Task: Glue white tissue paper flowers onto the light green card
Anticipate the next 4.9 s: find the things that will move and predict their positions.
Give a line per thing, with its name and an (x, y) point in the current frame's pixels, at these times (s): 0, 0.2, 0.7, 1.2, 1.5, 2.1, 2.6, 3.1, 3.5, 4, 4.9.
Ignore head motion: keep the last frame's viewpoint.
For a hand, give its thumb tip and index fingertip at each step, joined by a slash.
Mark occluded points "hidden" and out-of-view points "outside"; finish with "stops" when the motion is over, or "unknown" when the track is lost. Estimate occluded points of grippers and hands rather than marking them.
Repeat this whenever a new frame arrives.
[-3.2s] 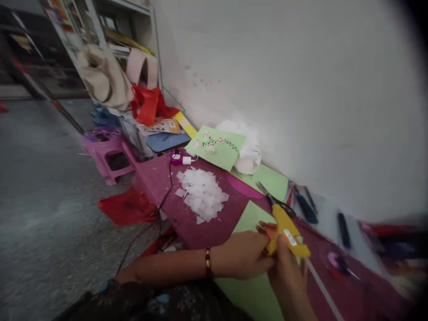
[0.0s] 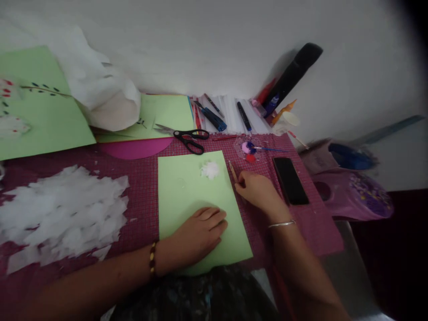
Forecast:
pointed wooden stick: (234, 175) (241, 170) (263, 173) (237, 178) (234, 179) (232, 183) (232, 182) (211, 163) (207, 164) (206, 165) (202, 167)
small white tissue paper square: hidden hidden hidden hidden (25, 258) outside (110, 204) (178, 174) stops
left hand: (220, 238)/(226, 226) (221, 240)/(226, 227) (215, 245)/(225, 229) (25, 284)/(41, 270) (7, 271)/(8, 258) outside (172, 168)/(174, 171) (172, 176)/(176, 176) (174, 178)/(178, 182) (175, 179)/(178, 183) (177, 177)/(178, 174)
right hand: (239, 183)/(241, 184) (245, 179)/(243, 176) (251, 173)/(258, 165) (238, 169)/(231, 177) (227, 171)/(221, 183) (221, 179)/(217, 189) (223, 182)/(222, 185) (200, 162)/(199, 166) (199, 164)/(195, 167) (197, 165)/(193, 169) (192, 169)/(189, 173)

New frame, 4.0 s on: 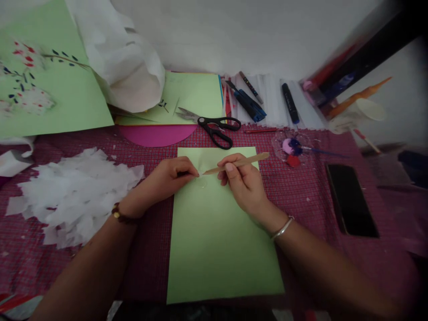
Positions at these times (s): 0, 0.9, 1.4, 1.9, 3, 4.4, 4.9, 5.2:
pointed wooden stick: (236, 164) (231, 166) (237, 164) (229, 167) (245, 165) (240, 202) (249, 200) (264, 187)
small white tissue paper square: hidden hidden hidden hidden hidden (146, 167) (186, 169) (192, 170)
left hand: (195, 175)/(198, 180) (197, 174)/(198, 170) (195, 174)/(199, 170) (199, 171)/(202, 170) (198, 171)/(203, 169) (138, 165)/(135, 168) (185, 171)/(176, 171) (192, 168)/(189, 167)
right hand: (226, 163)/(219, 167) (219, 167)/(214, 172) (226, 164)/(221, 169) (219, 167)/(213, 170) (232, 163)/(224, 167) (237, 199)/(231, 201) (242, 195)/(236, 198) (256, 183)/(248, 185)

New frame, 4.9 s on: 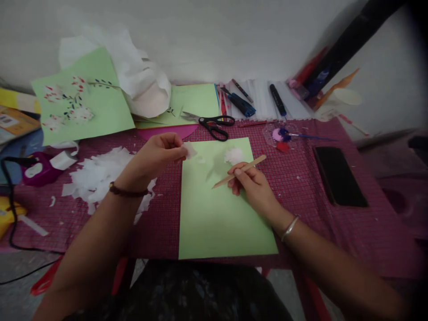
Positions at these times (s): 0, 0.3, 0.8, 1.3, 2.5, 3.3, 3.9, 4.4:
pointed wooden stick: (239, 172) (249, 159) (219, 156) (231, 149) (236, 150) (217, 161) (232, 155) (228, 154)
small white tissue paper square: (189, 150) (193, 152) (204, 161) (188, 156) (201, 164) (200, 161) stops
left hand: (188, 152)/(182, 152) (193, 150)/(191, 149) (205, 160)/(202, 161) (187, 154)/(184, 154) (199, 161)/(198, 163) (197, 156)/(199, 154) (197, 165)/(197, 164) (195, 161)/(196, 164)
right hand: (233, 168)/(230, 173) (242, 156)/(237, 160) (203, 161)/(213, 160) (224, 142)/(216, 147) (228, 145)/(220, 153) (207, 160)/(206, 165) (225, 151)/(220, 160) (221, 149)/(217, 159)

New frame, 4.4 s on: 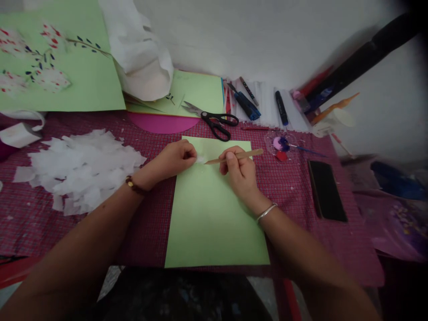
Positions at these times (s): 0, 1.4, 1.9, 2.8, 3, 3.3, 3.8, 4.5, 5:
pointed wooden stick: (234, 157) (237, 160) (233, 161) (233, 161) (234, 162) (234, 161) (234, 162) (233, 162) (223, 171)
small white tissue paper square: hidden hidden hidden hidden hidden hidden hidden (112, 187) (189, 188)
left hand: (193, 158)/(194, 161) (130, 135)/(141, 134) (107, 145)/(101, 148) (101, 195)/(103, 190) (99, 201)/(92, 200) (122, 193)/(114, 186) (114, 192)/(110, 187) (108, 183)/(102, 188) (194, 181)/(184, 184)
right hand: (227, 152)/(220, 161) (232, 154)/(226, 161) (227, 156)/(222, 164) (226, 157)/(221, 163) (226, 157)/(221, 163) (227, 158)/(221, 164) (226, 157)/(220, 164) (225, 155)/(221, 164) (214, 175)/(218, 173)

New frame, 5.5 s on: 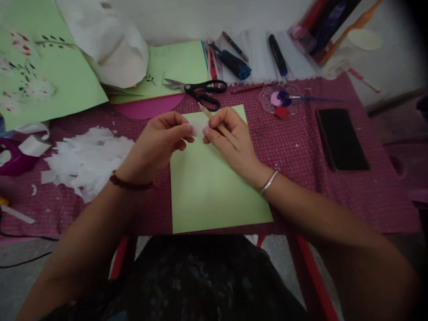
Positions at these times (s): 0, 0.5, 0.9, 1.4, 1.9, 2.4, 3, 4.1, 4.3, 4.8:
pointed wooden stick: (219, 127) (220, 119) (220, 119) (219, 118) (226, 116) (214, 127) (226, 118) (225, 118) (223, 123) (223, 121)
small white tissue paper square: (199, 130) (177, 117) (177, 120) (191, 134) (194, 136) (190, 133) stops
left hand: (195, 129)/(188, 130) (170, 119)/(167, 117) (170, 119)/(169, 119) (185, 130)/(183, 130) (191, 134)/(188, 136) (187, 124)/(183, 132) (185, 135)/(188, 128) (188, 136)/(191, 130) (184, 139)/(191, 128) (187, 136)/(191, 130)
right hand: (204, 127)/(214, 127) (211, 112)/(208, 122) (211, 112)/(208, 122) (207, 116)/(203, 123) (218, 113)/(209, 123) (205, 126)/(200, 133) (220, 115)/(212, 124) (217, 114)/(212, 124) (215, 119)/(211, 129) (214, 118)/(211, 127)

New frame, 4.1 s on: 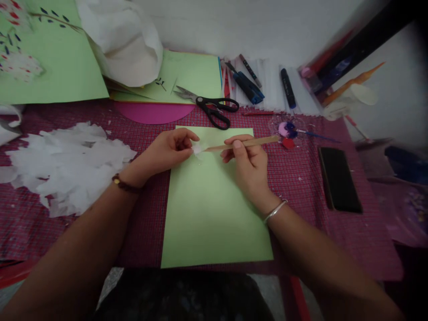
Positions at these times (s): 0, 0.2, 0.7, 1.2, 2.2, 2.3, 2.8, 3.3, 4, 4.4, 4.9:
pointed wooden stick: (241, 144) (238, 150) (238, 147) (240, 144) (230, 147) (229, 150) (246, 145) (235, 147) (228, 151) (229, 154) (225, 152)
right hand: (234, 139)/(225, 147) (231, 144)/(223, 152) (230, 142)/(223, 150) (233, 140)/(225, 145) (221, 147)/(214, 148) (221, 151)/(213, 151) (233, 144)/(224, 148) (227, 146)/(219, 150) (219, 151)/(211, 153) (219, 154)/(211, 157) (216, 154)/(207, 153)

